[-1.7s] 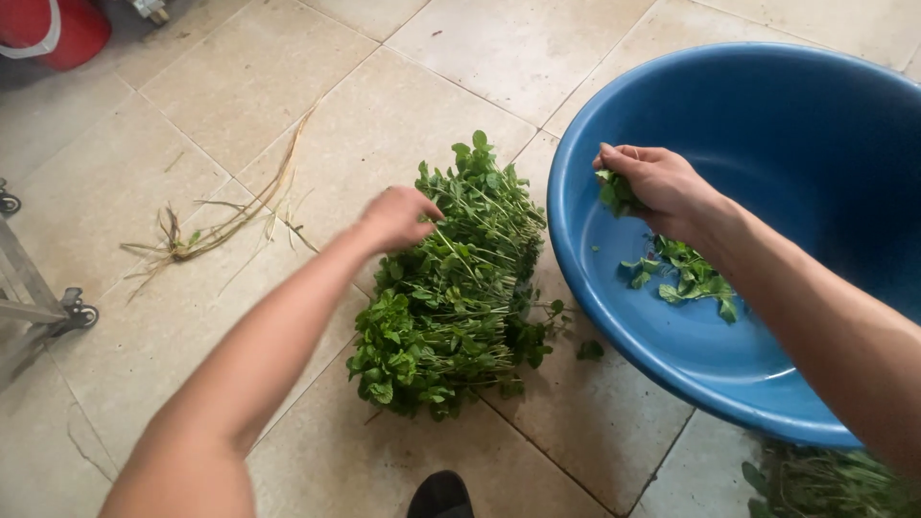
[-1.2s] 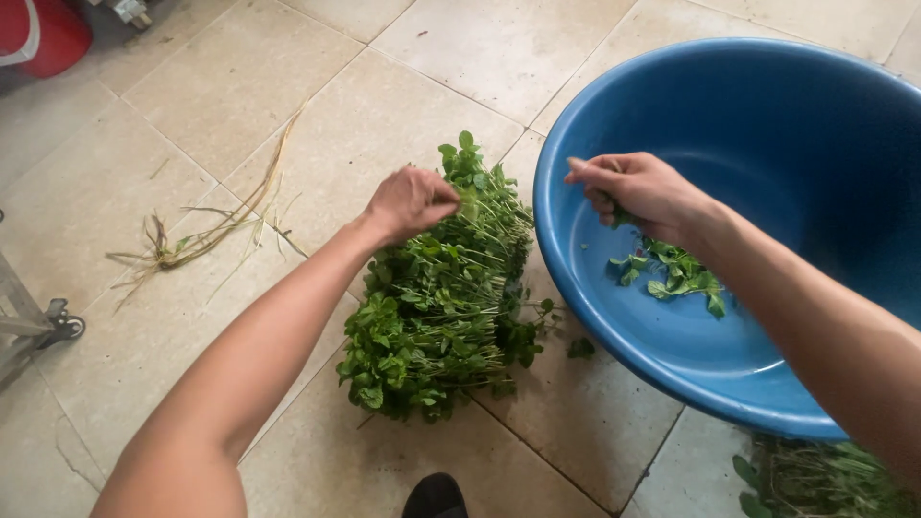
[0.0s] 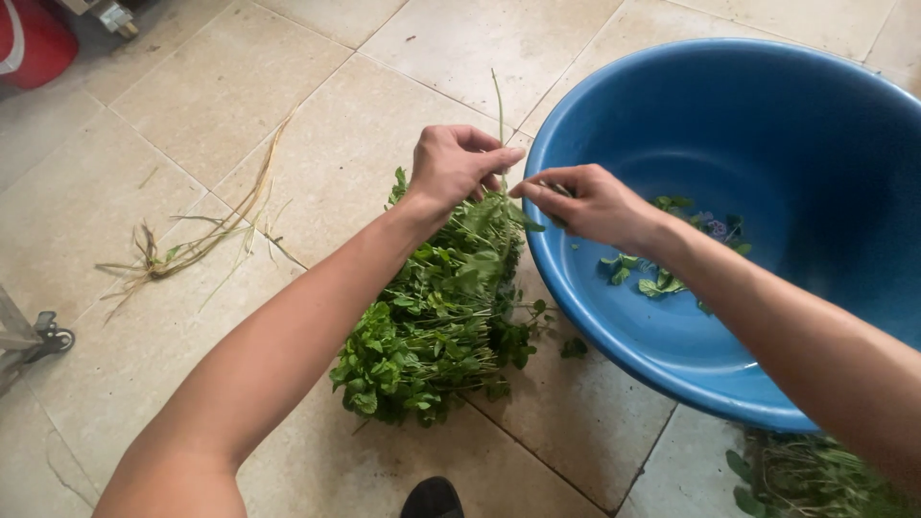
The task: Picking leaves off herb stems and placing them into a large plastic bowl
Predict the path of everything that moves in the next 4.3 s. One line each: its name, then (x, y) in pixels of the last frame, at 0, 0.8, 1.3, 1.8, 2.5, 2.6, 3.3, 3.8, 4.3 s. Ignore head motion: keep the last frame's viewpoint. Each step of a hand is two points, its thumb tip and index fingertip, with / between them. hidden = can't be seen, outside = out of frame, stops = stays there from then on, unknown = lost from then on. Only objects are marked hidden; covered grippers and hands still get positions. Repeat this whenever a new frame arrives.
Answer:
handful of herb leaves: (564, 201) (560, 187) (554, 179) (586, 147) (575, 176) (590, 173) (579, 153) (621, 176) (623, 197)
long herb stem: (504, 165) (525, 161) (524, 162) (487, 137) (480, 120) (474, 107) (486, 109) hidden hidden
left hand: (515, 157)/(500, 154) (531, 149)/(519, 137) (526, 144)/(519, 136) (491, 120)/(482, 116) (471, 106)/(463, 107) (468, 92)/(458, 96) (505, 113)/(495, 115) (237, 134)/(242, 144) (457, 254)/(463, 255)
right hand: (523, 192)/(522, 207) (547, 154)/(545, 175) (531, 180)/(529, 184) (559, 147)/(573, 167) (571, 176)/(557, 188) (592, 153)/(579, 164) (563, 149)/(556, 155) (626, 126)/(615, 153) (599, 145)/(599, 164)

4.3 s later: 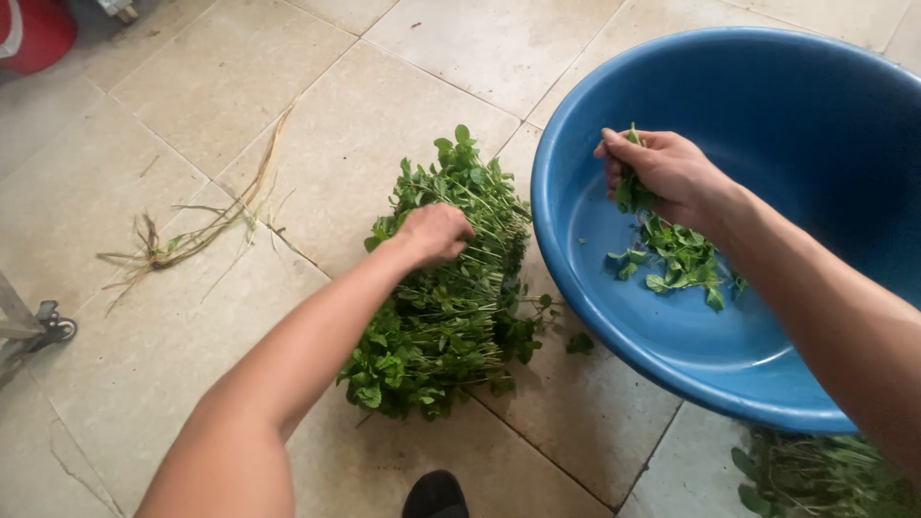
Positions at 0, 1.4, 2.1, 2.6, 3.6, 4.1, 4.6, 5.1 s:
handful of herb leaves: (632, 184) (569, 156) (581, 172) (579, 149) (581, 167) (561, 162) (561, 147) (607, 169)
leafy herb stem: hidden (539, 180) (529, 171) (544, 172) (498, 114) (509, 109) (517, 106) hidden
left hand: (460, 242)/(466, 243) (536, 127)/(527, 114) (532, 128)/(519, 119) (538, 121)/(520, 119) (445, 68)/(433, 72) (489, 76)/(477, 79) (504, 82)/(491, 89) (262, 103)/(227, 82)
right hand: (608, 130)/(608, 151) (539, 157)/(537, 161) (558, 134)/(556, 161) (541, 151)/(540, 162) (567, 168)/(557, 182) (540, 154)/(537, 141) (555, 126)/(546, 146) (600, 124)/(589, 148)

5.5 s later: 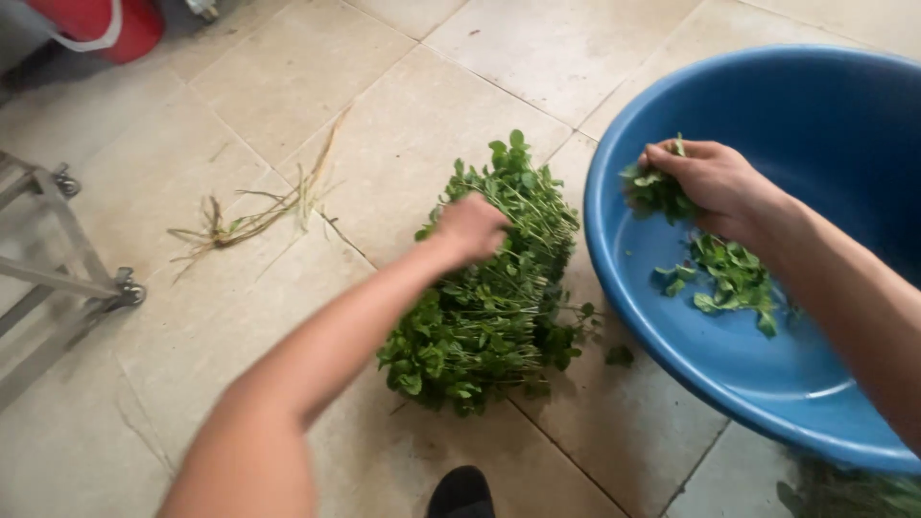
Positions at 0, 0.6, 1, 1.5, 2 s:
handful of herb leaves: (658, 190) (660, 189) (631, 198) (638, 171) (724, 196)
leafy herb sprig: hidden (511, 235) (517, 180) (597, 175) (627, 156)
left hand: (486, 231)/(511, 228) (490, 231)/(490, 245) (501, 189)/(504, 180) (601, 185)/(601, 166) (611, 154)/(609, 162)
right hand: (654, 143)/(638, 165) (637, 145)/(628, 168) (592, 174)/(590, 180) (595, 138)/(600, 153) (689, 180)/(689, 205)

